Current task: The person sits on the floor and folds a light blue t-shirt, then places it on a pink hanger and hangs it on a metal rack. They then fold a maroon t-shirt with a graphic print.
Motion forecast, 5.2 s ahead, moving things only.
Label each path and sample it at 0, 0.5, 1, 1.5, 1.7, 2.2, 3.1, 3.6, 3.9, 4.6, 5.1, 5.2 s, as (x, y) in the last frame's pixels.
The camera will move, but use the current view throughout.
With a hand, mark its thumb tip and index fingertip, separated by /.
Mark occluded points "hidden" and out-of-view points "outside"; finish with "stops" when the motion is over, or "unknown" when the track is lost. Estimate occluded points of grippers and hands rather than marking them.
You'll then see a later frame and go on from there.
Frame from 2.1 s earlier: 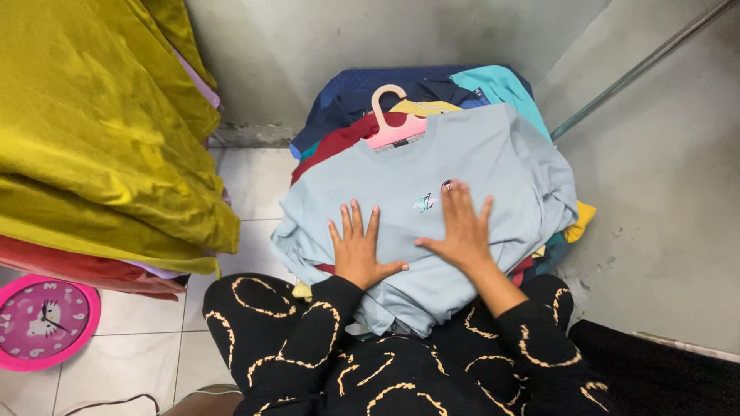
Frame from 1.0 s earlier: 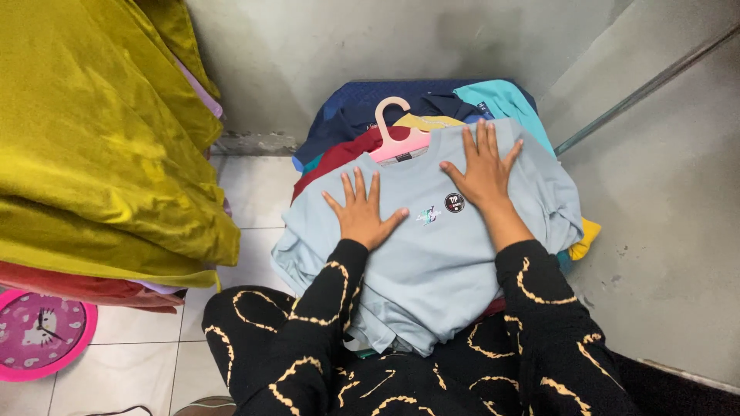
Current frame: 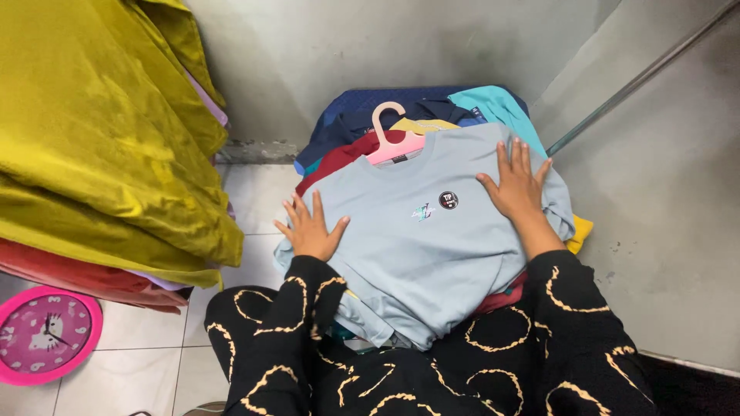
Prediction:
light blue long-sleeve shirt: (422, 231) (422, 231) (423, 233) (413, 204) (380, 158) (330, 60) (329, 67) (323, 56) (316, 55) (251, 81) (202, 95) (193, 97)
pink plastic hanger: (391, 144) (391, 144) (393, 147) (388, 90) outside outside outside outside outside outside outside outside
left hand: (347, 220)/(315, 193) (377, 249)/(356, 211) (340, 189)/(340, 170) (316, 148)/(316, 135) (254, 88)/(254, 59) outside outside outside outside outside outside outside
right hand: (479, 173)/(500, 143) (470, 201)/(492, 173) (477, 137)/(462, 125) (475, 84)/(470, 71) outside outside outside outside outside outside outside outside

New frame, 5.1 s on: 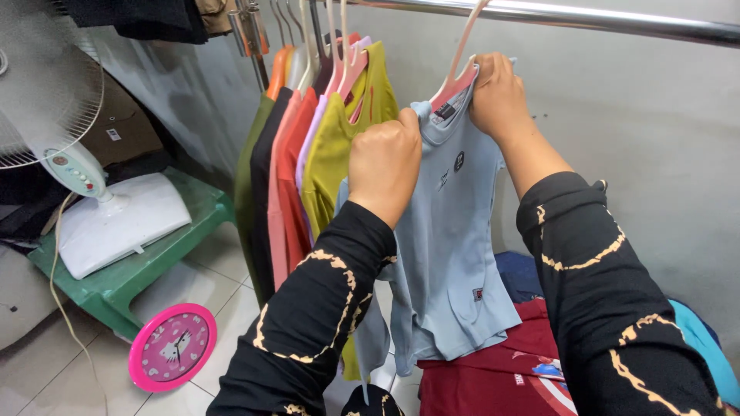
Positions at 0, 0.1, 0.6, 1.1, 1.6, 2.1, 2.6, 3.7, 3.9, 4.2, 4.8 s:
light blue long-sleeve shirt: (445, 229) (437, 228) (410, 219) (378, 207) (362, 196) (354, 187) (346, 185) (350, 195) stops
pink plastic hanger: (451, 84) (441, 83) (405, 83) (385, 85) (364, 80) (357, 78) (344, 84) (349, 87) (349, 87) (349, 87) (335, 81)
left hand: (396, 126)/(398, 137) (386, 125)/(387, 135) (346, 123)/(347, 131) (321, 121)/(322, 127) (305, 117)/(305, 122) (307, 113)/(289, 110) (287, 110)/(283, 109) (291, 262)/(310, 235) (282, 284)/(290, 251) (326, 231)/(329, 191) (276, 134)/(282, 111)
right hand: (472, 81)/(477, 64) (462, 81)/(466, 63) (430, 80)/(432, 63) (412, 84)/(413, 66) (392, 78)/(393, 62) (390, 83)/(385, 49) (390, 66)/(384, 60) (410, 189)/(400, 153) (428, 192)/(408, 172) (411, 156)/(406, 129) (373, 72)/(362, 52)

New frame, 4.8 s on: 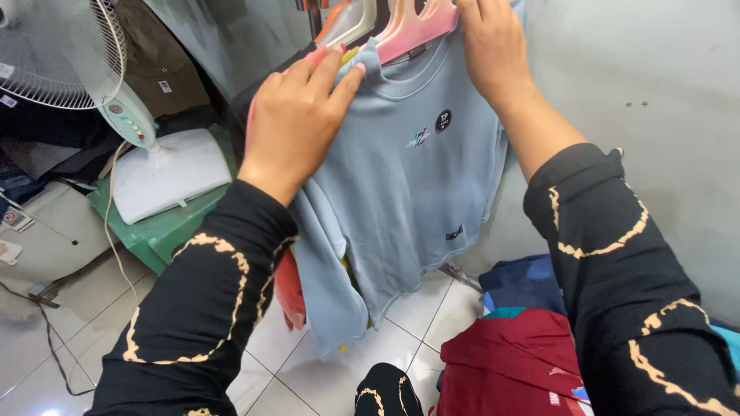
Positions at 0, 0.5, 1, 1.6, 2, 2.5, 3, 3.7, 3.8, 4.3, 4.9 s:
light blue long-sleeve shirt: (405, 173) (396, 170) (529, 257) stops
maroon Captain America t-shirt: (520, 370) (520, 370) (520, 370) (520, 370) (520, 370) outside outside outside outside outside outside
left hand: (338, 88)/(351, 60) (341, 94)/(356, 64) (466, 193)/(481, 121) outside/(617, 373) outside/(583, 389) outside outside outside/(555, 415) outside/(533, 385) (527, 334)/(532, 330) (568, 257)/(581, 240)

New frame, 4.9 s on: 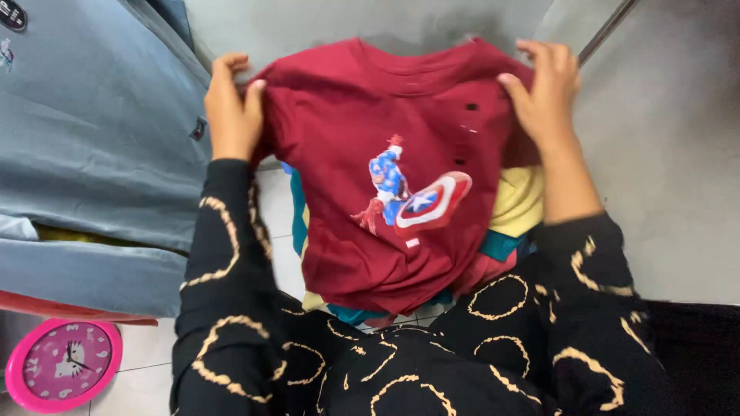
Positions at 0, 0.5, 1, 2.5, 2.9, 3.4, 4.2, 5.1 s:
maroon Captain America t-shirt: (399, 179) (397, 198) (396, 200) (396, 204) (397, 202) (418, 238) (411, 239) (412, 240)
left hand: (260, 91)/(249, 68) (332, 224)/(317, 230) (330, 223)/(325, 224) (306, 230)/(309, 218) (309, 220)/(312, 206) (335, 289)/(325, 281) (289, 225)/(278, 230) (344, 224)/(340, 204)
right hand: (504, 81)/(520, 53) (482, 187)/(495, 200) (481, 186)/(484, 192) (484, 194)/(479, 183) (474, 191)/(467, 178) (509, 234)/(500, 220) (535, 152)/(550, 150) (535, 156)/(548, 151)

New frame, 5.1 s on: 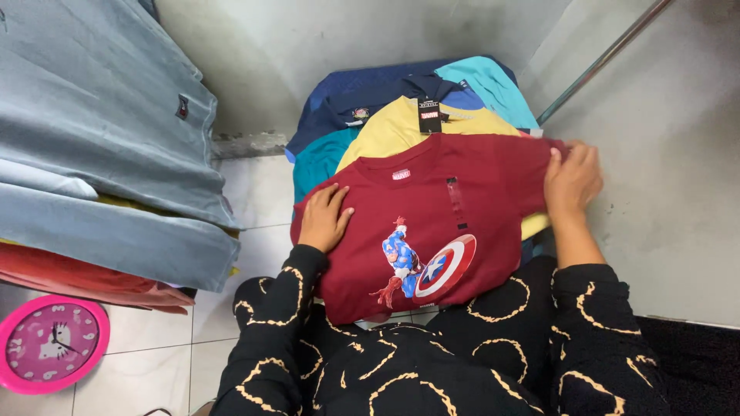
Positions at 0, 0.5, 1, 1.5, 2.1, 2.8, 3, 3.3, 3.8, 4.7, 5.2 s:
left hand: (351, 208)/(348, 188) (351, 169)/(346, 159) (351, 170)/(344, 169) (407, 215)/(383, 179) (372, 222)/(348, 190) (400, 226)/(384, 192) (398, 239)/(377, 198) (392, 280)/(369, 223) (392, 231)/(373, 189) (387, 202)/(367, 171) (338, 212)/(316, 190)
right hand: (552, 151)/(567, 146) (448, 136)/(451, 130) (439, 133)/(451, 130) (419, 180)/(432, 152) (416, 189)/(431, 159) (386, 219)/(390, 186) (381, 225)/(389, 190) (382, 260)/(392, 215) (375, 221)/(385, 179) (463, 169)/(473, 135) (507, 189)/(527, 159)

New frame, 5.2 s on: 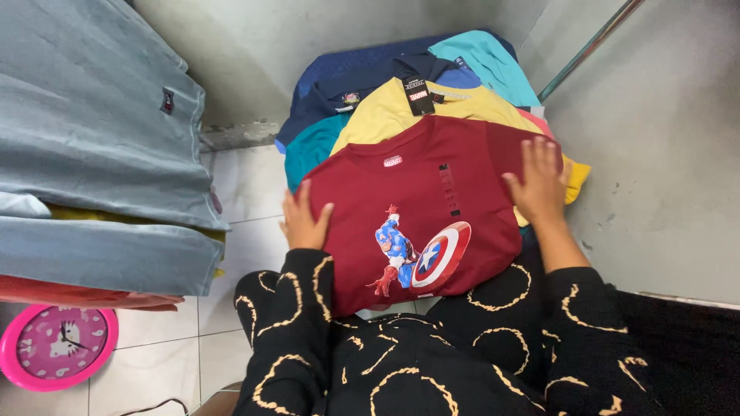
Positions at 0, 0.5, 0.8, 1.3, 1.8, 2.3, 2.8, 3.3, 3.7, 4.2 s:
left hand: (331, 206)/(308, 184) (372, 207)/(349, 175) (376, 212)/(352, 179) (362, 226)/(339, 195) (408, 232)/(390, 194) (409, 250)/(389, 205) (381, 221)/(356, 186) (384, 202)/(356, 169) (395, 194)/(371, 160) (338, 202)/(314, 177)
right hand: (502, 174)/(523, 142) (466, 165)/(484, 139) (463, 170)/(480, 143) (475, 193)/(493, 166) (392, 207)/(389, 181) (396, 216)/(396, 189) (419, 194)/(436, 156) (429, 176)/(449, 136) (416, 175)/(430, 133) (481, 164)/(500, 133)

